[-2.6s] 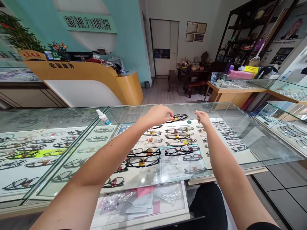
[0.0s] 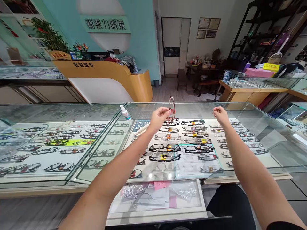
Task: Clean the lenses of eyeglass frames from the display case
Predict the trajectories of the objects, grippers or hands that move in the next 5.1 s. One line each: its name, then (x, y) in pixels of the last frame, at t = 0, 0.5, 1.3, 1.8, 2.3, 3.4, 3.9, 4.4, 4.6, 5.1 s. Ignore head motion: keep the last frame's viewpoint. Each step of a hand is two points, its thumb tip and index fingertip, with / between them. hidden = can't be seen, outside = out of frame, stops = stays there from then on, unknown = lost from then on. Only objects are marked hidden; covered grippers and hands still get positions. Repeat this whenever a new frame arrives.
thin reddish metal eyeglasses: (172, 109) (174, 108) (175, 111) (179, 114) (186, 112) (181, 111) (183, 111) stops
small white spray bottle: (126, 113) (126, 113) (126, 113) (126, 113) (126, 113) (126, 113) (125, 112) (125, 111) (124, 110) (145, 106)
left hand: (173, 111)/(169, 111) (174, 111)/(172, 112) (176, 113)/(173, 115) (179, 115)/(177, 118) (179, 115)/(176, 117) (182, 120)/(177, 117) (135, 103)/(114, 93) (133, 114)/(124, 109) (132, 110)/(126, 107) (135, 90)/(147, 106)
right hand: (211, 111)/(214, 110) (179, 115)/(184, 113) (189, 110)/(189, 112) (183, 114)/(190, 108) (187, 117)/(193, 100) (176, 121)/(172, 117) (179, 118)/(175, 112) (179, 118)/(175, 113) stops

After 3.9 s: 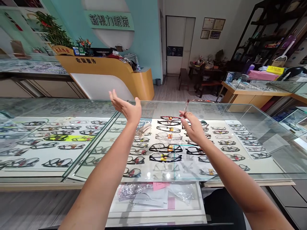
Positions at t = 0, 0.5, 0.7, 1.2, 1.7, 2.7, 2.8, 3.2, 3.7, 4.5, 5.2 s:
thin reddish metal eyeglasses: (186, 111) (186, 111) (187, 111) (187, 110) (186, 111) (180, 115) (180, 115) (187, 111) stops
small white spray bottle: (126, 110) (126, 109) (125, 108) (147, 104) (159, 111) (169, 113) (170, 114) (171, 116) (174, 119) (125, 105) (125, 109)
left hand: (137, 101)/(116, 90) (135, 112)/(125, 106) (133, 108)/(128, 105) (138, 88)/(149, 104) (156, 95)/(161, 111) (173, 108)/(171, 116) (174, 109)/(171, 116) (176, 112)/(173, 118) (181, 117)/(175, 122) (130, 108)/(126, 105) (130, 111)/(123, 106)
right hand: (181, 118)/(177, 112) (182, 118)/(178, 113) (182, 118)/(178, 113) (183, 117)/(178, 113) (183, 117)/(178, 114) (181, 118)/(173, 124) (180, 119)/(173, 124) (186, 113)/(177, 116) (188, 112)/(179, 114) stops

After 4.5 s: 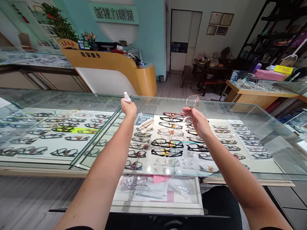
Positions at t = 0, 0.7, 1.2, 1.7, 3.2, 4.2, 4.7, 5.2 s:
thin reddish metal eyeglasses: (191, 108) (192, 108) (192, 108) (192, 108) (197, 106) (196, 106) (197, 105) (194, 105)
cream cleaning cloth: (146, 124) (146, 124) (146, 124) (146, 124) (176, 113) (179, 114) (180, 113) (181, 116)
left hand: (133, 104)/(129, 99) (133, 107)/(126, 101) (144, 113)/(146, 108) (142, 113)/(145, 108) (169, 104)/(170, 106) (178, 109)/(175, 109) (177, 115)/(174, 106) (178, 113)/(177, 113)
right hand: (191, 108)/(182, 110) (191, 109)/(183, 110) (191, 109)/(183, 110) (190, 109)/(183, 111) (195, 106)/(187, 107) (193, 106)/(186, 106) (196, 105)/(189, 105) (193, 106)/(185, 107)

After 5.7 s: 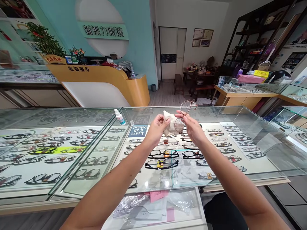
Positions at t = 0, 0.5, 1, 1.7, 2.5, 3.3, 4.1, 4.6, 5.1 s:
cream cleaning cloth: (173, 123) (177, 120) (175, 124) (177, 129) stops
left hand: (173, 119)/(167, 119) (177, 125)/(169, 127) (179, 122)/(171, 119) (182, 130)/(180, 130) (184, 131)/(178, 122) (184, 126)/(175, 124) (185, 128)/(183, 129) (186, 129)/(180, 131) (188, 130)/(181, 125)
right hand: (183, 116)/(175, 117) (184, 115)/(175, 115) (180, 117)/(171, 117) (181, 118)/(172, 119) (179, 119)/(178, 120) (178, 121)/(175, 120) (182, 117)/(176, 119) stops

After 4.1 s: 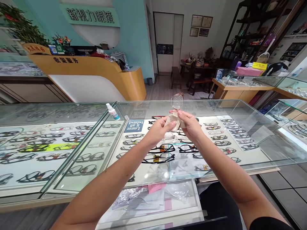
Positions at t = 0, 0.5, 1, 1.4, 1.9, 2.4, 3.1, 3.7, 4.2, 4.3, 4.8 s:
thin reddish metal eyeglasses: (176, 110) (174, 111) (174, 111) (174, 111) (174, 111) (173, 112) (173, 112) (181, 105) (168, 117) (168, 118) (169, 119)
cream cleaning cloth: (173, 121) (171, 122) (172, 122) (170, 119) (173, 122) (169, 122) (170, 122) (162, 112) (161, 110) (162, 111) (166, 112)
left hand: (180, 122)/(178, 123) (181, 124)/(175, 125) (183, 124)/(176, 120) (176, 117)/(176, 120) (182, 126)/(177, 122) (172, 115)/(173, 120) (176, 118)/(173, 122) (153, 104)/(161, 107) (149, 100)/(164, 103) (150, 100)/(166, 105) (163, 107)/(167, 109)
right hand: (177, 111)/(170, 113) (175, 112)/(170, 114) (176, 111)/(168, 114) (173, 115)/(167, 117) (175, 111)/(169, 114) (173, 115)/(167, 118) (173, 115)/(167, 117) (180, 108)/(175, 110) (169, 117)/(166, 122) (169, 118)/(165, 122) (168, 119)/(169, 128)

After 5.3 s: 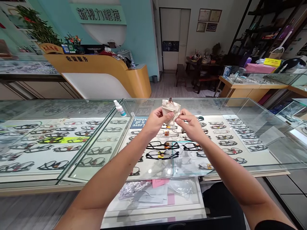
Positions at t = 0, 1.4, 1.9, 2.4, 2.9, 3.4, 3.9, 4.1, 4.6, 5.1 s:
thin reddish metal eyeglasses: (173, 118) (171, 117) (172, 118) (171, 119) (172, 118) (172, 117) (171, 118) (182, 104) (176, 111) (177, 115)
cream cleaning cloth: (170, 111) (169, 111) (168, 110) (168, 112) (170, 112) (170, 111) (165, 110) (151, 105) (160, 111) (165, 115)
left hand: (176, 113)/(173, 111) (179, 116)/(173, 110) (170, 110)/(171, 112) (176, 113)/(171, 114) (177, 119)/(174, 110) (174, 113)/(173, 113) (164, 103)/(166, 114) (153, 98)/(154, 97) (178, 118)/(167, 106) (181, 123)/(174, 104)
right hand: (173, 118)/(178, 129) (173, 121)/(171, 126) (175, 118)/(172, 126) (173, 123)/(166, 126) (176, 118)/(173, 126) (176, 118)/(173, 126) (174, 119)/(170, 126) (184, 108)/(179, 114) (182, 113)/(181, 123) (186, 111)/(183, 125)

